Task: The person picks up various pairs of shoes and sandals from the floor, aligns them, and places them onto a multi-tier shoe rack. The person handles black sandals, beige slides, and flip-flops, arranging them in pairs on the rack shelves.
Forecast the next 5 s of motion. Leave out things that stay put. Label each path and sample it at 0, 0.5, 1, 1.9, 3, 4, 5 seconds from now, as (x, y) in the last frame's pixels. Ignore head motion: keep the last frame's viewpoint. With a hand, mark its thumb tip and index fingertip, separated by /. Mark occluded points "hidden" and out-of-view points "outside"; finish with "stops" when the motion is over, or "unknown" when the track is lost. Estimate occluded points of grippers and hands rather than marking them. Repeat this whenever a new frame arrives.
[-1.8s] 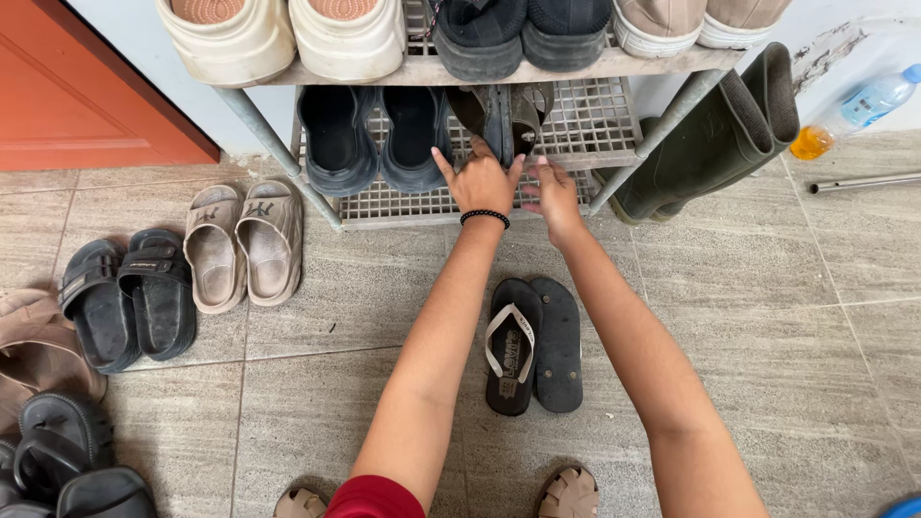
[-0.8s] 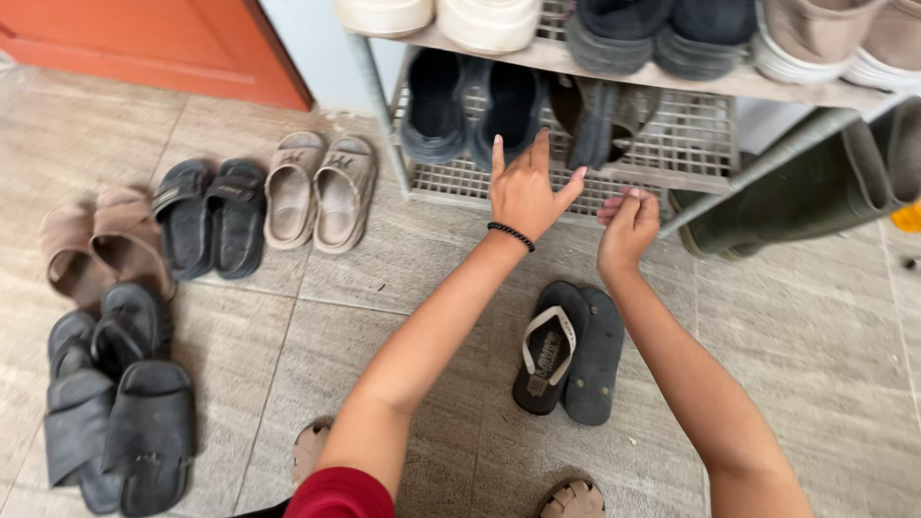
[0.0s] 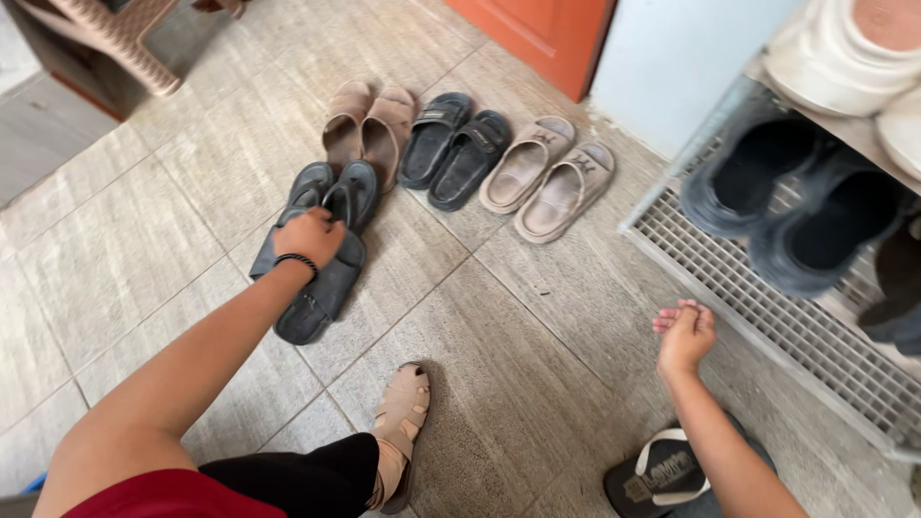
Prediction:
plain black slide: (276, 252) (276, 252) (280, 231) (481, 260) (625, 268) (635, 240) (635, 240)
plain black slide: (321, 292) (321, 292) (330, 261) (505, 305) (671, 313) stops
black slide with buckle strap: (433, 140) (433, 140) (433, 140) (433, 140) (433, 140) (433, 140) (460, 91)
black slide with buckle strap: (469, 160) (469, 160) (469, 160) (469, 160) (469, 160) (486, 132) (498, 111)
left hand: (340, 226)/(327, 220) (326, 289)/(279, 246) (292, 240)/(274, 252) (481, 273)/(460, 273) (608, 282)/(593, 256) (483, 146)/(467, 127) (487, 89)/(475, 87)
right hand: (690, 302)/(680, 302) (620, 279)/(612, 284) (625, 289)/(617, 295) (677, 313)/(669, 315) (788, 393)/(770, 396) (700, 341)/(691, 347) (687, 355)/(679, 363)

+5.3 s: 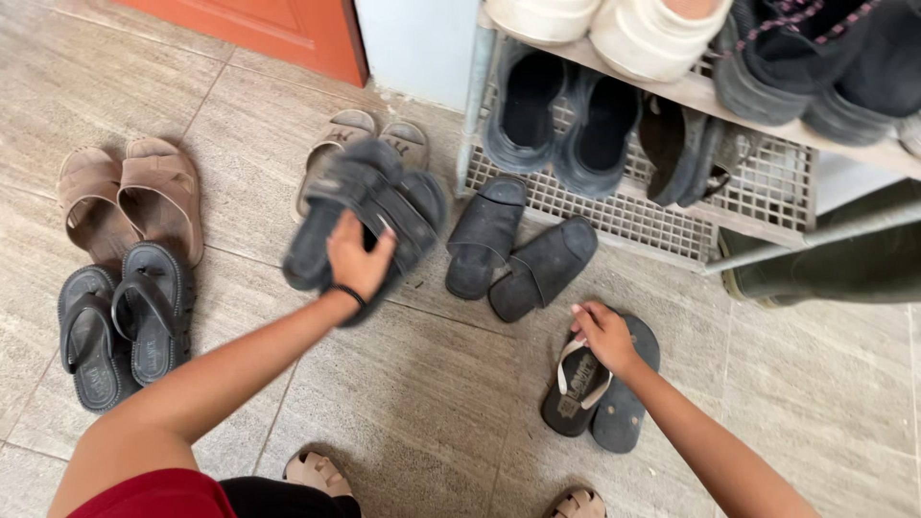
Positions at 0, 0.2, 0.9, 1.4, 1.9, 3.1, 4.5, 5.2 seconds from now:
black slide with buckle strap: (334, 206) (413, 261) (454, 292) (451, 290) (442, 304) (490, 291) (489, 299) (491, 304)
black slide with buckle strap: (400, 237) (467, 302) (493, 373) (474, 347) (476, 348) (606, 289) (516, 295) (525, 287)
left hand: (390, 232)/(363, 216) (456, 299)/(434, 274) (448, 287)/(443, 268) (467, 317)/(478, 261) (472, 312)/(459, 279) (500, 265)/(490, 263) (488, 258)/(472, 263) (489, 266)/(476, 254)
right hand: (577, 309)/(575, 314) (575, 313)/(574, 319) (543, 340)/(545, 324) (515, 340)/(518, 306) (488, 338)/(510, 318) (605, 316)/(640, 307) (502, 363)/(533, 348) (512, 347)/(544, 338)

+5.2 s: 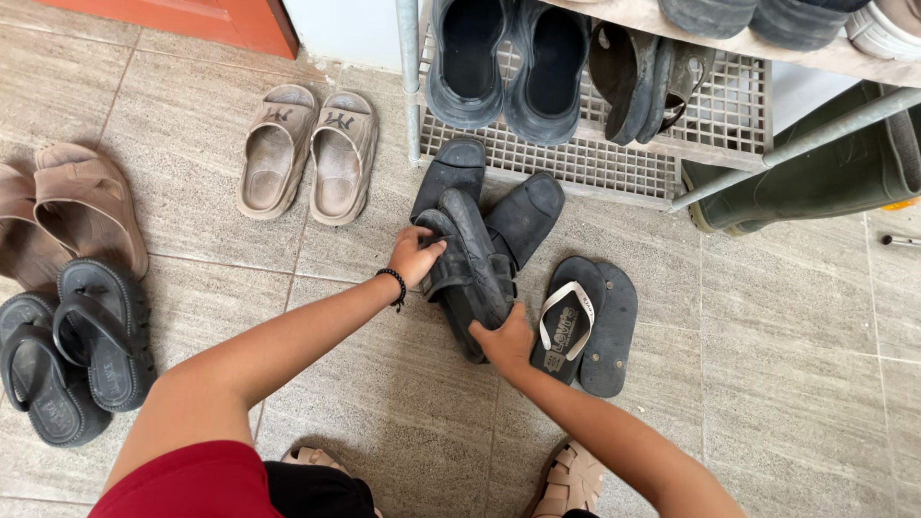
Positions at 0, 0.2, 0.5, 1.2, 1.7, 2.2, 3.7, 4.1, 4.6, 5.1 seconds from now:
black slide with buckle strap: (449, 281) (473, 284) (587, 273) (735, 162) (750, 134) (745, 125) (758, 125) stops
black slide with buckle strap: (482, 259) (509, 250) (652, 246) (831, 168) (844, 141) (838, 137) (819, 149) (813, 133) stops
left hand: (442, 242)/(428, 230) (443, 246)/(431, 231) (485, 265)/(481, 247) (536, 268)/(536, 253) (665, 214)/(670, 200) (703, 196)/(731, 136) (705, 196)/(692, 167) (687, 212)/(679, 183) (619, 206)/(616, 170) (342, 195)/(327, 168)
right hand: (474, 323)/(507, 309) (513, 313)/(534, 294) (645, 323)/(672, 304) (759, 208)/(803, 205) (755, 157)/(808, 170) (766, 149)/(799, 145) (789, 188)/(797, 182) (777, 184)/(786, 178) (763, 198)/(764, 195) (668, 252)/(672, 251)

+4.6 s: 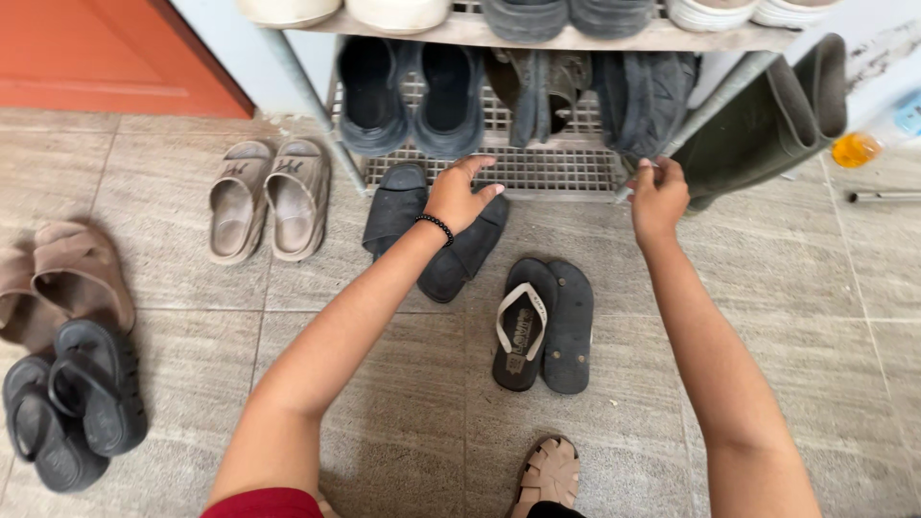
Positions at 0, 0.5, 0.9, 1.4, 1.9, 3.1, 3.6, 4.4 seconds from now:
beige slide with NY logo: (239, 200) (239, 200) (239, 200) (239, 200) (256, 193) (414, 274) (421, 275) (391, 241)
beige slide with NY logo: (296, 199) (296, 199) (296, 199) (296, 199) (313, 193) (446, 329) (454, 331) (488, 307)
left hand: (501, 189)/(494, 157) (267, 221)/(254, 200) (277, 223)/(265, 206) (299, 206)/(294, 195) (298, 215)/(291, 192) (405, 333)/(428, 305) (418, 306)/(439, 293) (369, 241)/(369, 220)
right hand: (645, 160)/(652, 157) (586, 226)/(594, 226) (543, 258)/(554, 250) (536, 273)/(547, 265) (512, 270)/(522, 260) (508, 294)/(517, 272) (511, 307)/(506, 289) (551, 269)/(530, 254)

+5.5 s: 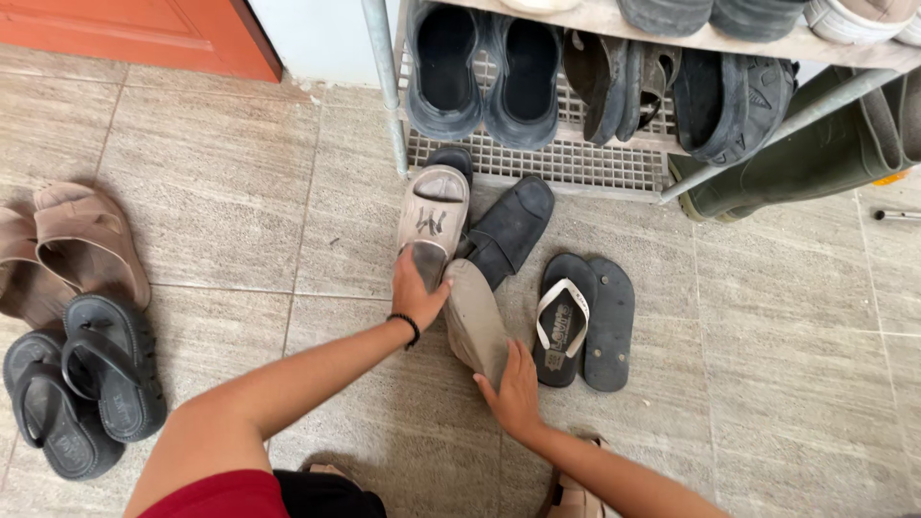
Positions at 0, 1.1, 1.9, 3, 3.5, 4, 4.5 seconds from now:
beige slide with NY logo: (430, 224) (423, 216) (446, 246) (473, 242) (473, 259) (462, 256) (480, 260)
beige slide with NY logo: (476, 319) (519, 301) (531, 233) (491, 272) (501, 270) (492, 263) (518, 259)
left hand: (449, 280)/(408, 243) (445, 235)/(395, 213) (444, 235)/(442, 232) (469, 267)/(450, 267) (469, 263)/(465, 273) (433, 246)/(442, 271) (454, 247)/(468, 271)
right hand: (477, 374)/(513, 339) (495, 292)/(549, 260) (529, 259)/(568, 184) (502, 312)/(482, 291) (444, 323)/(513, 286) (437, 317)/(503, 281) (476, 307)/(527, 285)

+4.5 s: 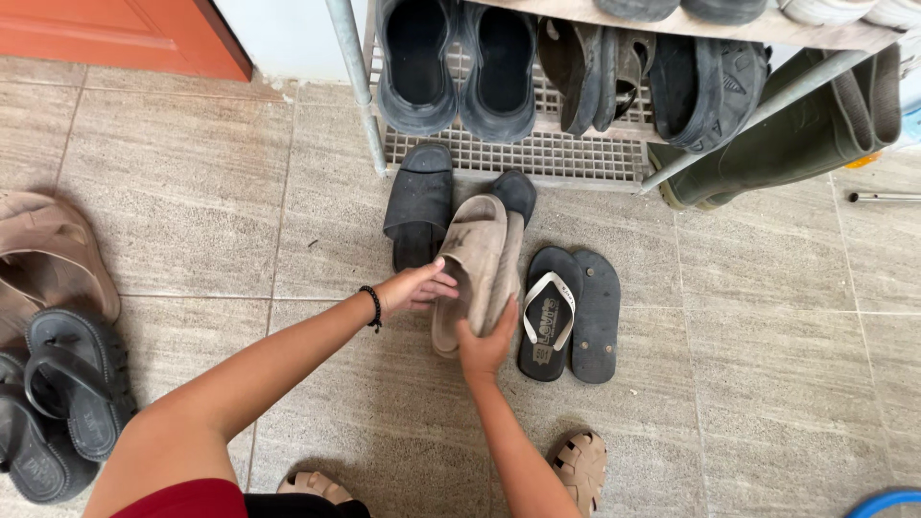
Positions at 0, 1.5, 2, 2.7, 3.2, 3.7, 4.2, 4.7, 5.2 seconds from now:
plain black slide: (419, 206) (428, 241) (396, 274) stops
plain black slide: (514, 197) (477, 296) (495, 285) stops
beige slide with NY logo: (466, 270) (526, 223) (412, 183) (405, 180) (423, 190) (412, 168) (408, 171) (381, 165) (381, 165)
beige slide with NY logo: (505, 269) (569, 216) (437, 170) (440, 181) (470, 186) (440, 172) (439, 174) (419, 170) (419, 170)
left hand: (438, 259)/(454, 282) (446, 264)/(470, 236) (338, 312)/(335, 277) (352, 328)/(350, 306) (353, 326)/(351, 307) (344, 328)/(343, 308) (341, 331)/(339, 310) (324, 331)/(322, 311) (184, 309)/(168, 293)
right hand: (463, 319)/(515, 295) (530, 263)/(581, 240) (412, 173)/(464, 139) (395, 201)/(433, 206) (429, 200)/(459, 203) (400, 186)/(453, 169) (396, 194)/(452, 184) (404, 193)/(451, 176) (304, 234)/(312, 205)

